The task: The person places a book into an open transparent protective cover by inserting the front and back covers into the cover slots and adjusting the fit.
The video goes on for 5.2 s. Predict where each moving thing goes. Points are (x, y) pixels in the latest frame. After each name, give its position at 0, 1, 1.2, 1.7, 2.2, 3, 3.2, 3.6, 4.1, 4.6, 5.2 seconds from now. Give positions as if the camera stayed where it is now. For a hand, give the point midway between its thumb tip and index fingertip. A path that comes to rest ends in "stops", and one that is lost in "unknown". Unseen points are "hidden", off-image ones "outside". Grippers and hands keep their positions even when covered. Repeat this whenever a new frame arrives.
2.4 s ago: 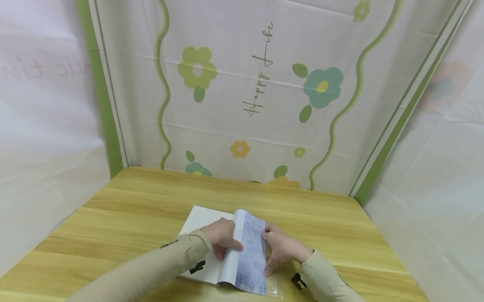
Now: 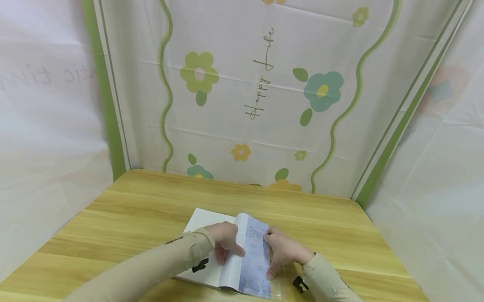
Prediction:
right hand: (265, 261) (264, 258) (264, 259) (264, 260) (265, 262) (265, 261) (265, 263) (266, 260) (268, 256) (272, 253) (272, 256)

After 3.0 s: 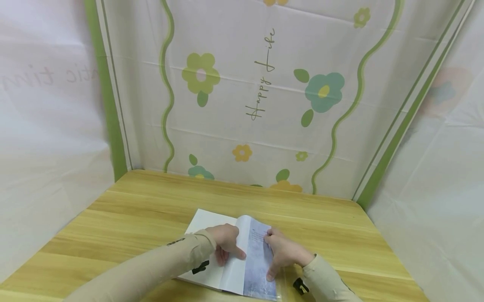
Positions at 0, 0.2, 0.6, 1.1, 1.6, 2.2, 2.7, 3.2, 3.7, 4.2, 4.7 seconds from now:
transparent plastic book cover: (277, 280) (277, 280) (277, 280) (279, 279) (279, 279) (279, 279) (277, 278) (276, 277) (273, 274) (271, 270) (269, 268)
left hand: (238, 256) (238, 256) (238, 255) (237, 254) (238, 255) (238, 256) (237, 250) stops
right hand: (265, 262) (266, 263) (266, 261) (269, 257) (273, 254) (273, 257) (270, 256) (269, 259) stops

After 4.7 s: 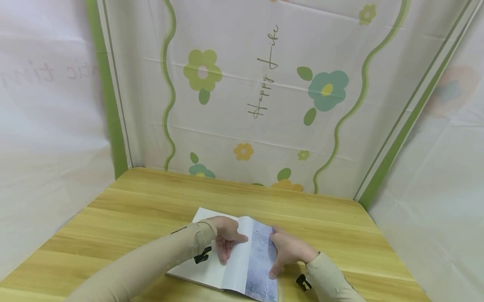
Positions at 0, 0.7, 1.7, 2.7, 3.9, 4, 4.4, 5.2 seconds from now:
left hand: (240, 246) (239, 245) (240, 245) (239, 251) (239, 256) stops

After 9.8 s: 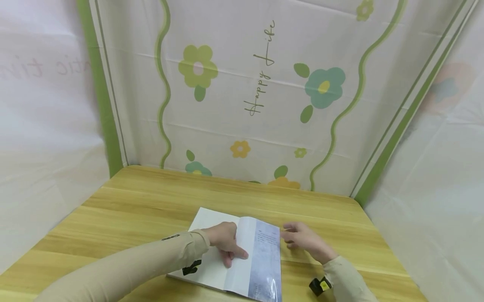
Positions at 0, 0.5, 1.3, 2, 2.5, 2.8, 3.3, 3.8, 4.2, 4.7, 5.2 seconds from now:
transparent plastic book cover: (267, 263) (267, 262) (268, 262) (268, 261) (268, 261) (268, 261) (269, 258) (270, 257) (269, 255) (268, 252) (262, 247)
left hand: (239, 259) (239, 259) (238, 258) (239, 257) (239, 259) (239, 259) (237, 258) (237, 258) (237, 258) (238, 253) (248, 242)
right hand: (283, 233) (281, 236) (279, 238) (279, 241) (279, 242) (278, 242) (280, 246) (281, 245) (281, 243) (278, 237) (276, 232)

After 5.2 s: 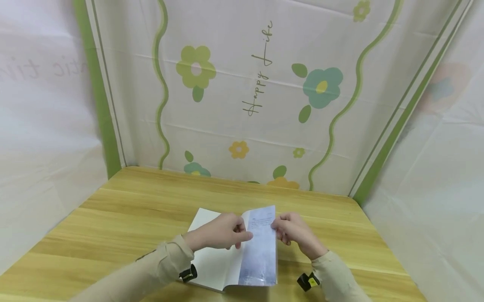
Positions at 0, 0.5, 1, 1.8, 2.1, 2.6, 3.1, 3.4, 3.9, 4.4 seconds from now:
book with pale blue cover: (231, 252) (226, 248) (220, 246) (219, 245) stops
transparent plastic book cover: (261, 247) (255, 248) (250, 251) (245, 253) (240, 252) (236, 253) stops
left hand: (246, 242) (258, 240) (258, 241) (256, 238) (251, 237) (248, 238) (246, 239) (245, 239) (242, 237) (243, 235)
right hand: (275, 232) (271, 227) (266, 224) (258, 221) (254, 221) stops

